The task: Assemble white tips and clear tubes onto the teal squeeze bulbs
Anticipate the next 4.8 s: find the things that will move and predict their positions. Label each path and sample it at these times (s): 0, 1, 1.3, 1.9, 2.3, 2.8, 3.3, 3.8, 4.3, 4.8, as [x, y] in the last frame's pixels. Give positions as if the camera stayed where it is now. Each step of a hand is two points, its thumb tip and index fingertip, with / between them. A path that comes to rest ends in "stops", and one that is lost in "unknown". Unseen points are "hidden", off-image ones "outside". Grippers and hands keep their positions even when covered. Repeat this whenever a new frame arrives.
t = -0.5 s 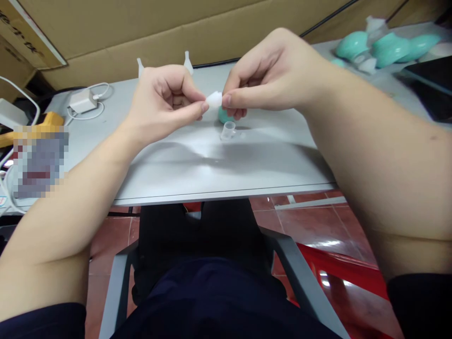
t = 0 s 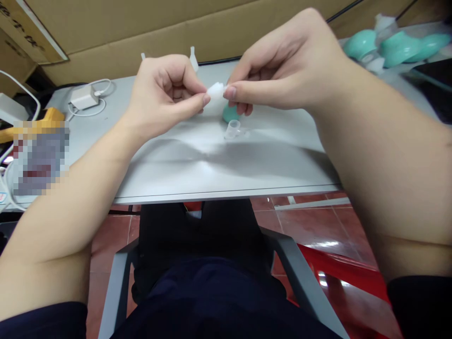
white nozzle tip: [215, 91] [218, 103] [220, 101] [219, 99] [221, 106] [223, 111] [217, 146] [221, 149] stops
clear plastic tube: [232, 129] [232, 129] [232, 129] [232, 129] [232, 129] [232, 129] [232, 129] [232, 129] [232, 129] [221, 111]
small translucent valve: [247, 133] [247, 133] [247, 133] [247, 133] [247, 133] [247, 133] [247, 133] [244, 137] [246, 139] [237, 105]
left hand: [211, 102]/[199, 103] [214, 110]/[220, 106] [216, 109]/[217, 105] [225, 111]/[217, 107] [228, 119]/[217, 114] [229, 124]/[213, 117] [213, 141]/[221, 142] [220, 146]/[225, 141] [224, 136]/[235, 129] [223, 113]/[213, 113]
right hand: [219, 103]/[231, 101] [223, 114]/[228, 115] [222, 118]/[225, 107] [220, 117]/[225, 107] [222, 121]/[231, 113] [220, 126]/[229, 116] [269, 128]/[259, 117] [248, 137]/[253, 132] [252, 136]/[247, 134] [234, 115]/[236, 103]

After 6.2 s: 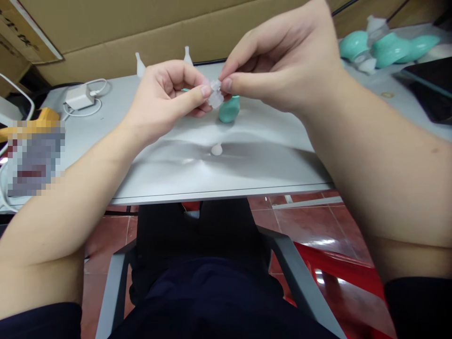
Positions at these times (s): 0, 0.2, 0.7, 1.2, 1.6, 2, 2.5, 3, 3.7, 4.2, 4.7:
clear plastic tube: [215, 95] [215, 96] [210, 92] [210, 91] [204, 87] [205, 89] [206, 91] [206, 86] [211, 95] [211, 96] [238, 55]
left hand: [208, 90]/[204, 95] [210, 92]/[205, 96] [211, 85]/[202, 91] [210, 76]/[208, 89] [205, 68]/[200, 81] [205, 81]/[198, 86] [212, 87]/[207, 91] [213, 87]/[211, 95] [214, 100]/[210, 99] [210, 104]/[211, 101] [214, 96]/[221, 63]
right hand: [217, 92]/[221, 81] [215, 94]/[218, 82] [220, 88]/[215, 81] [212, 91]/[205, 82] [206, 95]/[200, 74] [203, 102]/[208, 78] [197, 102]/[208, 79] [205, 91]/[207, 81] [200, 118]/[199, 79] [200, 118]/[201, 79] [220, 89]/[240, 44]

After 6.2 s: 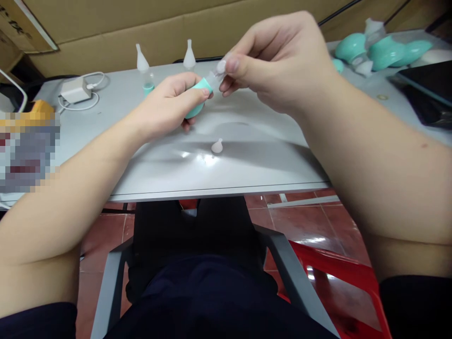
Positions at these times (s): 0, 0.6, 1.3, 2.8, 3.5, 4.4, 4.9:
white nozzle tip: [218, 146] [218, 146] [218, 146] [221, 87] [218, 93] [214, 109] [240, 57]
clear plastic tube: [216, 74] [217, 84] [211, 100] [202, 97] [205, 98] [205, 112] [229, 81]
teal squeeze bulb: [197, 99] [190, 96] [189, 102] [181, 104] [185, 103] [188, 117] [215, 107]
left hand: [210, 94]/[204, 102] [211, 98]/[193, 104] [201, 111]/[193, 108] [196, 109]/[191, 108] [190, 108]/[194, 101] [197, 116]/[196, 113] [200, 87]/[207, 79]
right hand: [220, 68]/[226, 73] [210, 99]/[216, 80] [212, 120]/[218, 96] [212, 100]/[219, 81] [210, 101]/[215, 92] [208, 116]/[214, 104] [215, 85]/[221, 75]

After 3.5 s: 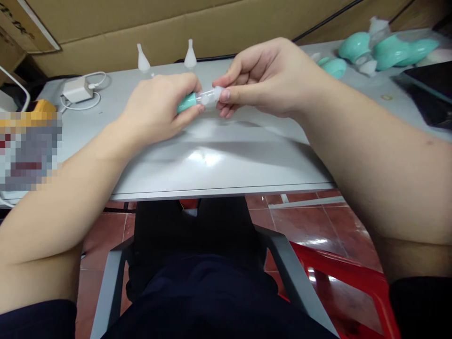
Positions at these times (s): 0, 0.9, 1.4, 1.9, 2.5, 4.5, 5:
white nozzle tip: [220, 93] [208, 100] hidden [223, 42] [224, 36] stops
clear plastic tube: [206, 98] [206, 112] [230, 81] [229, 68] [225, 66] hidden hidden
teal squeeze bulb: [186, 103] [189, 116] [217, 107] [222, 90] [220, 88] hidden hidden
white nozzle tip: [143, 59] [143, 59] [143, 59] [143, 59] [143, 59] [150, 53] [178, 58]
clear plastic tube: [149, 77] [149, 77] [149, 77] [149, 77] [149, 77] [154, 69] [165, 63]
teal squeeze bulb: [150, 92] [150, 92] [150, 92] [150, 92] [150, 92] hidden [152, 73]
left hand: [191, 107]/[195, 100] [198, 115]/[197, 113] [201, 87]/[208, 78] outside/[122, 18] [162, 56]/[140, 39] [159, 96]/[166, 83] [174, 78]/[156, 83]
right hand: [211, 101]/[217, 92] [209, 116]/[215, 104] [217, 85]/[222, 75] [218, 84]/[222, 79] [228, 108]/[231, 89] [140, 77]/[117, 35] [171, 69]/[169, 53]

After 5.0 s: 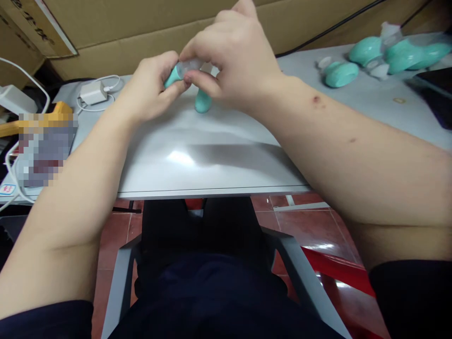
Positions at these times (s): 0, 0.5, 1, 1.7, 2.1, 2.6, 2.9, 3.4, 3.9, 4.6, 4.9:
white nozzle tip: [198, 64] [201, 66] [202, 66] [202, 67] [215, 59] [207, 65] [203, 68] [191, 79] [185, 95] [177, 152] [178, 152]
clear plastic tube: [184, 69] [189, 68] [190, 69] [191, 69] [196, 60] [188, 91] [188, 87] [184, 98] [176, 104] [171, 109] [172, 114]
teal squeeze bulb: [172, 78] [178, 75] [180, 75] [180, 74] [167, 83] [175, 100] stops
left hand: [191, 82]/[173, 87] [196, 80]/[178, 82] [194, 89]/[181, 86] [196, 93]/[185, 92] [188, 73]/[176, 83] [185, 108]/[182, 100] [184, 84]/[189, 68] [197, 105]/[189, 102] [184, 115]/[180, 115] [184, 108]/[172, 106] [181, 110]/[172, 108]
right hand: [189, 75]/[185, 59] [192, 71]/[187, 57] [190, 70]/[186, 59] [193, 70]/[187, 61] [195, 67]/[198, 51] [183, 89]/[189, 88] [186, 69]/[192, 74] [175, 90]/[182, 88] [180, 101]/[174, 105] [180, 158]/[178, 157] [176, 119]/[186, 116]

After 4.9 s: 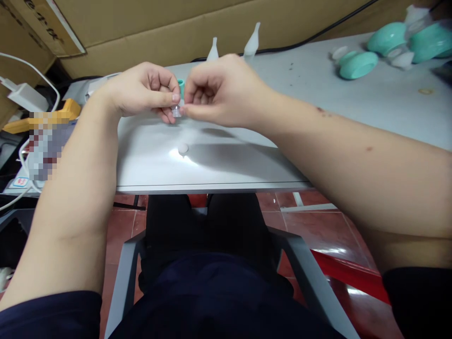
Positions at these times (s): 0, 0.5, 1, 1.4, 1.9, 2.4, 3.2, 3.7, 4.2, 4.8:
clear plastic tube: [177, 107] [178, 107] [179, 106] [179, 103] [180, 104] [178, 108] [179, 112] [174, 117] stops
left hand: [186, 103]/[177, 103] [187, 99]/[179, 104] [191, 97]/[179, 102] [188, 94]/[174, 98] [182, 95]/[177, 99] [179, 99]/[174, 103] [188, 104]/[176, 107] [180, 116]/[172, 112] [173, 122]/[171, 114] [178, 91]/[173, 95]
right hand: [181, 112]/[191, 109] [175, 111]/[184, 102] [179, 107]/[184, 101] [182, 99]/[187, 100] [184, 100]/[191, 98] [188, 101]/[190, 104] [193, 110]/[190, 105] [197, 109]/[193, 102] [201, 124]/[199, 126] [189, 150]/[184, 143]

